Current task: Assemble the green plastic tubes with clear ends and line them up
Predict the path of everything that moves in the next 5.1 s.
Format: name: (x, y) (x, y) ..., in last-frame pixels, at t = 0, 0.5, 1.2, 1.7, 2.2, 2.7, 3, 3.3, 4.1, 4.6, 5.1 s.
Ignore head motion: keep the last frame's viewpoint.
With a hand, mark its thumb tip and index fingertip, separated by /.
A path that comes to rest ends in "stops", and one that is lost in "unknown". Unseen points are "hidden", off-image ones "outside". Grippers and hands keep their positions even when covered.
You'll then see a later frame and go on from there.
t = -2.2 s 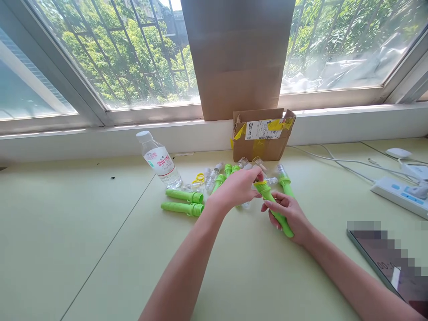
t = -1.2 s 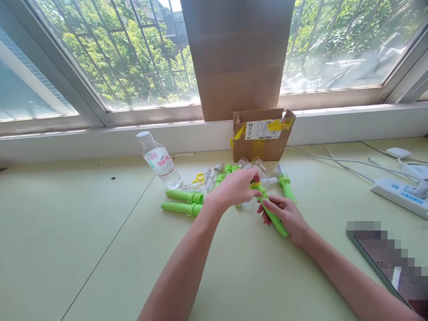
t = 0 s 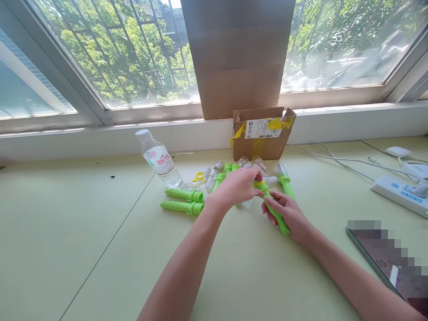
right hand: (264, 199)/(260, 198) (264, 197)/(261, 206) (264, 198)/(258, 205) (262, 201)/(265, 201) (263, 200)/(262, 202) (263, 202)/(262, 208) (261, 202)/(261, 203) (262, 201)/(263, 205) (262, 201)/(260, 203) (266, 197)/(262, 202) (265, 201)/(266, 198)

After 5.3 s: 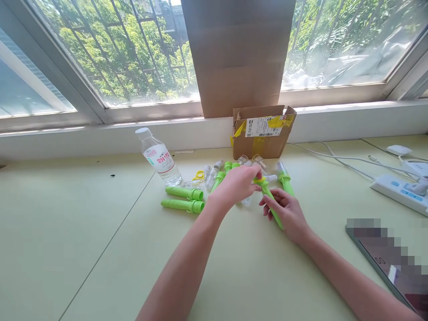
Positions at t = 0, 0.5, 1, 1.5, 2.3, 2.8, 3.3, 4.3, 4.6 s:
left hand: (259, 188)/(258, 183) (259, 187)/(258, 183) (257, 187)/(256, 183) (258, 187)/(257, 182) (252, 186)/(258, 182) (256, 187)/(258, 183) (256, 190)/(257, 184) (254, 191)/(252, 187) (252, 194)/(254, 186)

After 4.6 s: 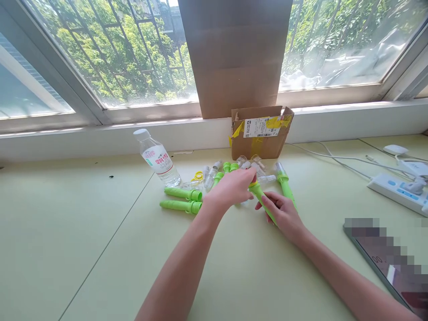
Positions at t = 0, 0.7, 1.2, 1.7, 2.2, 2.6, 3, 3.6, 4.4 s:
yellow plastic ring: (253, 185) (255, 183) (257, 181) (258, 181) (260, 180) (261, 180) (260, 182) stops
left hand: (250, 194)/(252, 186) (252, 189)/(253, 185) (254, 187)/(256, 183) stops
right hand: (261, 197)/(255, 199) (263, 197)/(256, 198) (266, 194)/(259, 198) (263, 197)/(262, 195) (264, 197)/(262, 196) (268, 192)/(262, 199) stops

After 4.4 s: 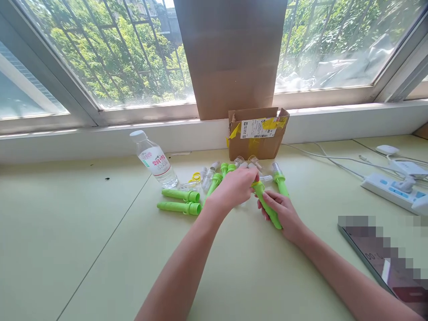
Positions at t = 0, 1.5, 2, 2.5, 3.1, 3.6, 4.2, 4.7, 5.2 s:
yellow plastic ring: (256, 184) (263, 184) (258, 185) (263, 184) stops
left hand: (254, 188)/(256, 186) (258, 187)/(259, 186) (259, 191)/(258, 187) (261, 189)/(257, 189) (233, 175)/(232, 179) (206, 173)/(208, 171) (202, 173)/(208, 170) (202, 177)/(206, 171) (200, 182)/(206, 172)
right hand: (264, 194)/(260, 204) (263, 197)/(264, 196) (265, 193)/(258, 199) (260, 199)/(262, 199) (266, 194)/(261, 196) stops

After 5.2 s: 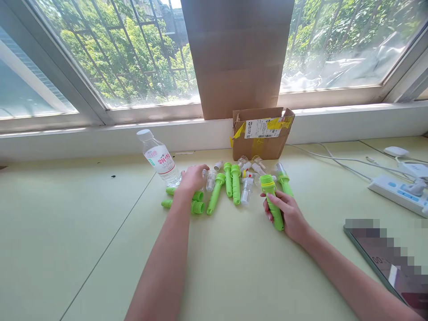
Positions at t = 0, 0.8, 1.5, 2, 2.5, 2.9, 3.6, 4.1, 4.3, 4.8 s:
green plastic tube: (274, 202) (273, 204) (267, 209) (265, 209) (263, 209) (266, 209) (267, 209) (267, 209) (264, 210) (264, 210)
yellow plastic ring: (268, 185) (268, 185) (257, 193) (256, 194) (255, 196) (259, 194) (261, 193) (260, 194) (257, 198) (254, 199)
small whitish plastic insert: (207, 175) (236, 176) (249, 180) (246, 180) (245, 184) (251, 179) (253, 178) (252, 178) (247, 184) (244, 188)
clear plastic end cap: hidden hidden hidden hidden hidden hidden (209, 174) (223, 163) (233, 173) (241, 185)
left hand: (203, 181)/(209, 171) (226, 178)/(240, 175) (245, 170)/(246, 178) (252, 177)/(244, 175) (252, 181)/(245, 183) (240, 161)/(234, 166) (207, 180)/(206, 173) (222, 159)/(223, 164) (241, 168)/(236, 172) (252, 173)/(242, 184)
right hand: (268, 195)/(263, 196) (268, 194)/(262, 197) (260, 203)/(261, 213) (259, 206)/(263, 216) (258, 207)/(263, 217) (257, 206)/(262, 212) (258, 206)/(266, 213) (258, 207)/(265, 213) (256, 211)/(262, 216) (257, 211)/(259, 206)

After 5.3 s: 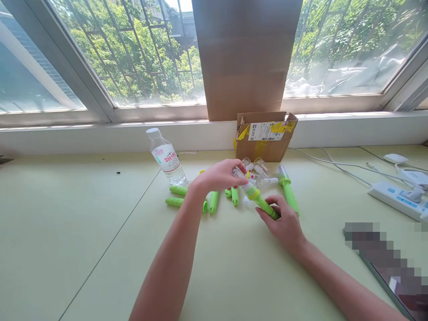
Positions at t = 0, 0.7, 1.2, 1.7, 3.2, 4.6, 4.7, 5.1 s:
clear plastic end cap: (241, 177) (242, 176) (245, 175) (248, 182) (247, 180) (252, 183) (251, 183) (258, 184)
left hand: (250, 183)/(247, 176) (254, 177)/(249, 177) (254, 180)/(249, 173) (259, 163)/(245, 177) (251, 149)/(245, 162) (269, 155)/(254, 176) (264, 154)/(251, 176) (274, 158)/(258, 175)
right hand: (259, 209)/(265, 204) (262, 207)/(262, 200) (265, 205)/(262, 202) (264, 207)/(266, 202) (257, 208)/(256, 216) (250, 214)/(265, 223) (248, 218)/(263, 224) (252, 209)/(265, 220)

